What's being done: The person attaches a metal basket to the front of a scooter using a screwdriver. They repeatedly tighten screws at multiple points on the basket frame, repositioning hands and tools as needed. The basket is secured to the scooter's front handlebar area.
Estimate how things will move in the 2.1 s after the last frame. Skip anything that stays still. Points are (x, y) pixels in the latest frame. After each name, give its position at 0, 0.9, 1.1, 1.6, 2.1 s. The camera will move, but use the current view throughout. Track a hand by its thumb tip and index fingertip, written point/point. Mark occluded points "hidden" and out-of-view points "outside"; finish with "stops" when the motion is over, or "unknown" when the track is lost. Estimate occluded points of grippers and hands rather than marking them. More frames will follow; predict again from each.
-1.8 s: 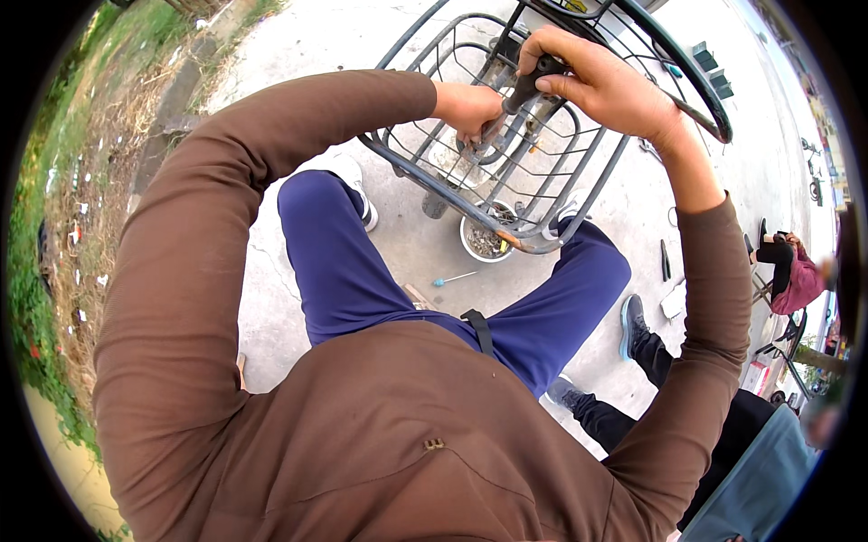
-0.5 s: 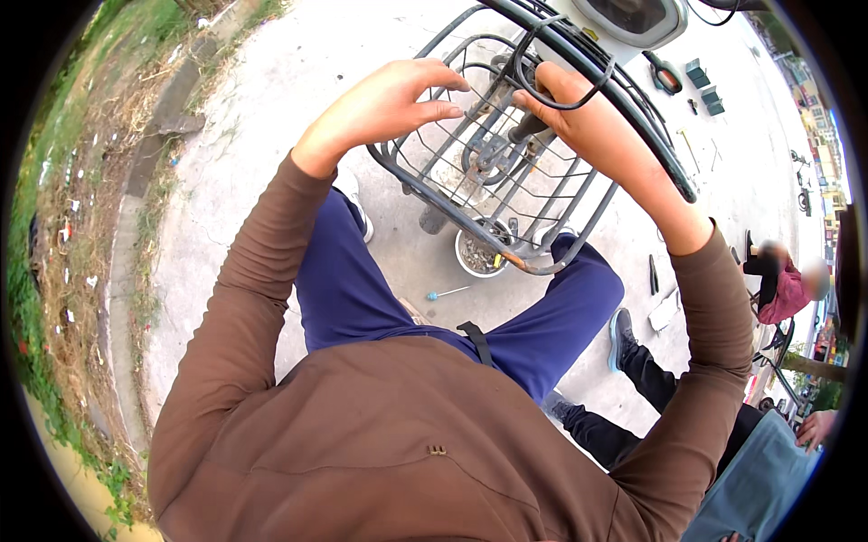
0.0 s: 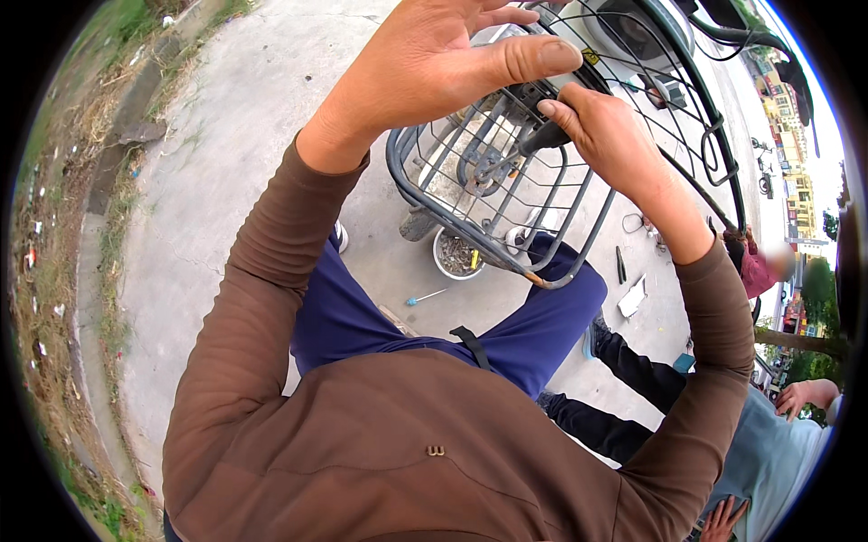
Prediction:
wire basket lid: (651, 88) (657, 97) (665, 101) (676, 100) (678, 104)
left hand: (565, 20)/outside outside outside outside outside
right hand: (550, 114)/(571, 114) (552, 124)/(562, 108) (567, 126)/(579, 110) (559, 142)/(574, 134) (573, 131)/(587, 130)

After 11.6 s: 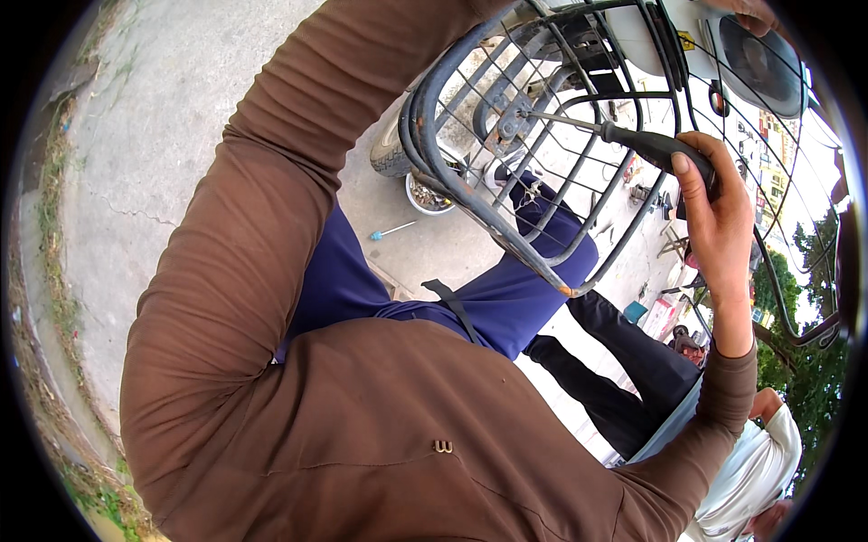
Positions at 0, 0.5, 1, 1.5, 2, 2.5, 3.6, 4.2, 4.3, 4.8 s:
wire basket lid: hidden hidden (772, 159) (778, 163) (783, 164) (799, 169) (801, 194) (796, 180) (795, 169) (790, 191)
right hand: (677, 157)/(681, 145) (671, 164)/(679, 147) (673, 143)/(677, 119) (677, 126)/(679, 114) (672, 146)/(674, 124) (672, 128)/(665, 139) (671, 107)/(664, 146) (664, 116)/(665, 142) (665, 131)/(671, 116) (665, 132)/(675, 127)

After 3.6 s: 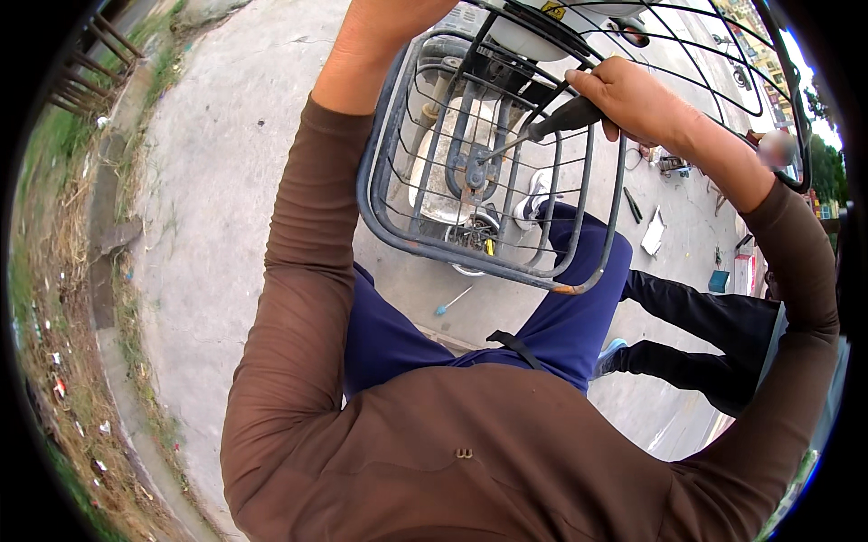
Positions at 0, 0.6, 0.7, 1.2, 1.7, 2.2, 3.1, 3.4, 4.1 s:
black-handled screwdriver: (547, 127) (541, 129) (532, 130) (540, 133) (539, 128) (537, 135) (545, 135) (536, 142) (533, 138)
wire basket lid: (678, 47) (663, 41) (652, 33) (666, 56) (677, 86) stops
left hand: outside outside outside outside (452, 152)/(441, 93) (486, 272)/(486, 253) (494, 272)/(490, 256) (491, 272)/(490, 256) (496, 267)/(498, 251)
right hand: (568, 80)/(593, 115) (555, 94)/(585, 112) (555, 109)/(562, 89) (569, 106)/(578, 94) (559, 116)/(557, 97) (552, 114)/(550, 90) (559, 86)/(589, 121) (555, 113)/(567, 107) (550, 119)/(554, 105)

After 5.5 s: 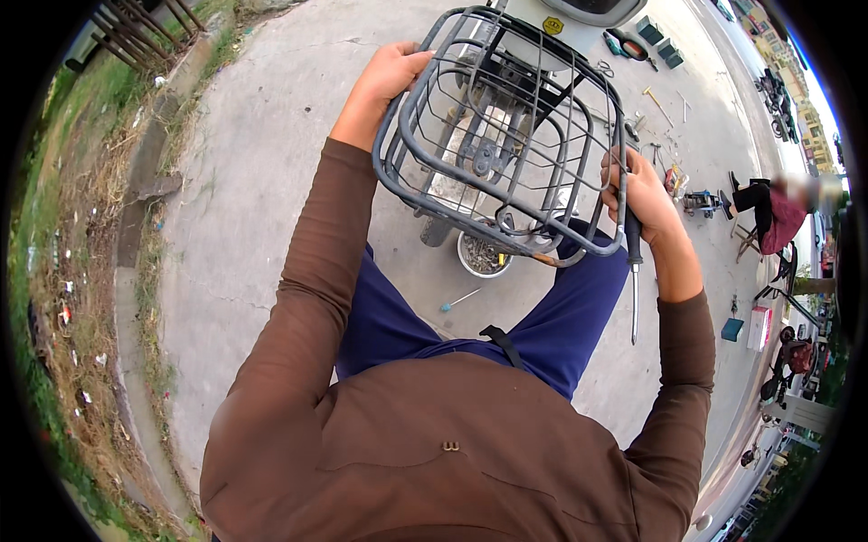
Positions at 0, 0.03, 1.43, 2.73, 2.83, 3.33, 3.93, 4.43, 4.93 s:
black-handled screwdriver: (633, 253) (630, 250) (595, 204) hidden hidden hidden (503, 228) (514, 249) (519, 248)
wire basket lid: (509, 129) (505, 133) (487, 145) (479, 123) stops
left hand: (433, 54)/(432, 66) (433, 54)/(432, 66) (410, 43)/(413, 60) (367, 356)/(370, 351) (365, 360)/(368, 357) (401, 377)/(401, 368) (443, 305)/(441, 301) (445, 292)/(447, 288) (445, 296)/(445, 290)
right hand: (600, 173)/(607, 172) (596, 170)/(608, 171) (632, 152)/(625, 146) (573, 349)/(574, 346) (575, 351)/(576, 347) (607, 307)/(608, 299) (513, 218)/(512, 215) (501, 216)/(497, 216) (501, 216)/(498, 217)

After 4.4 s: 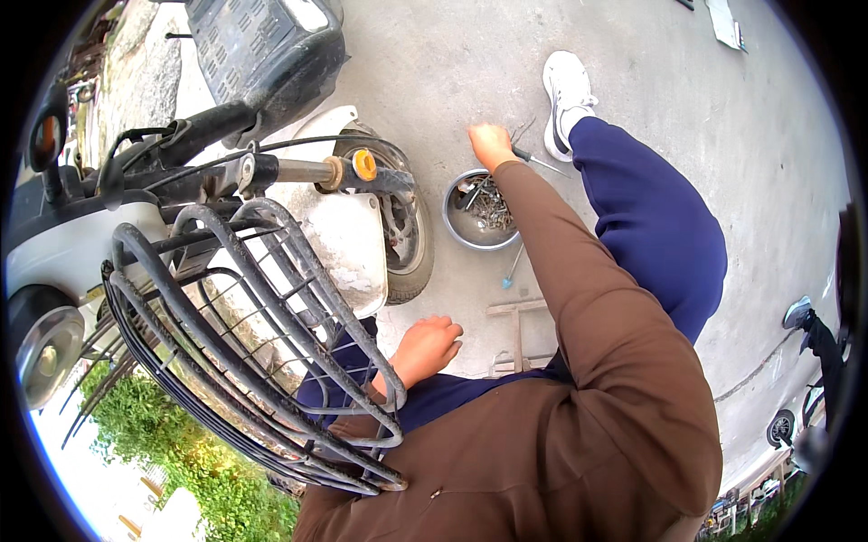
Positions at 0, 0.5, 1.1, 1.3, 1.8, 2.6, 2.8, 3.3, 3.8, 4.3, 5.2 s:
black-handled screwdriver: (529, 157) (533, 151) (543, 235) (571, 346) (512, 434) (504, 485) (481, 518) outside hidden hidden (301, 399)
wire basket lid: (224, 359) (224, 359) (224, 359) (224, 359) (224, 359) (224, 359) (242, 387) (102, 459) (174, 418) (197, 436) (228, 391)
small black mounting plate: hidden hidden (480, 147) (502, 281) (442, 391) (352, 416) (353, 431) (230, 353) hidden hidden (213, 246)
left hand: (457, 345)/(458, 335) (460, 347)/(458, 339) (472, 310)/(473, 294) (473, 336)/(476, 309) (437, 422)/(433, 413) (353, 455)/(345, 446) (353, 472)/(345, 465) (221, 342)/(210, 326) (264, 246)/(263, 239) (254, 308)/(251, 268) (205, 244)/(206, 221)
right hand: (480, 139)/(478, 141) (481, 139)/(481, 140) (513, 153)/(499, 137) (534, 301)/(524, 284) (447, 421)/(437, 406) (374, 485)/(373, 417) (356, 509)/(346, 463) unknown

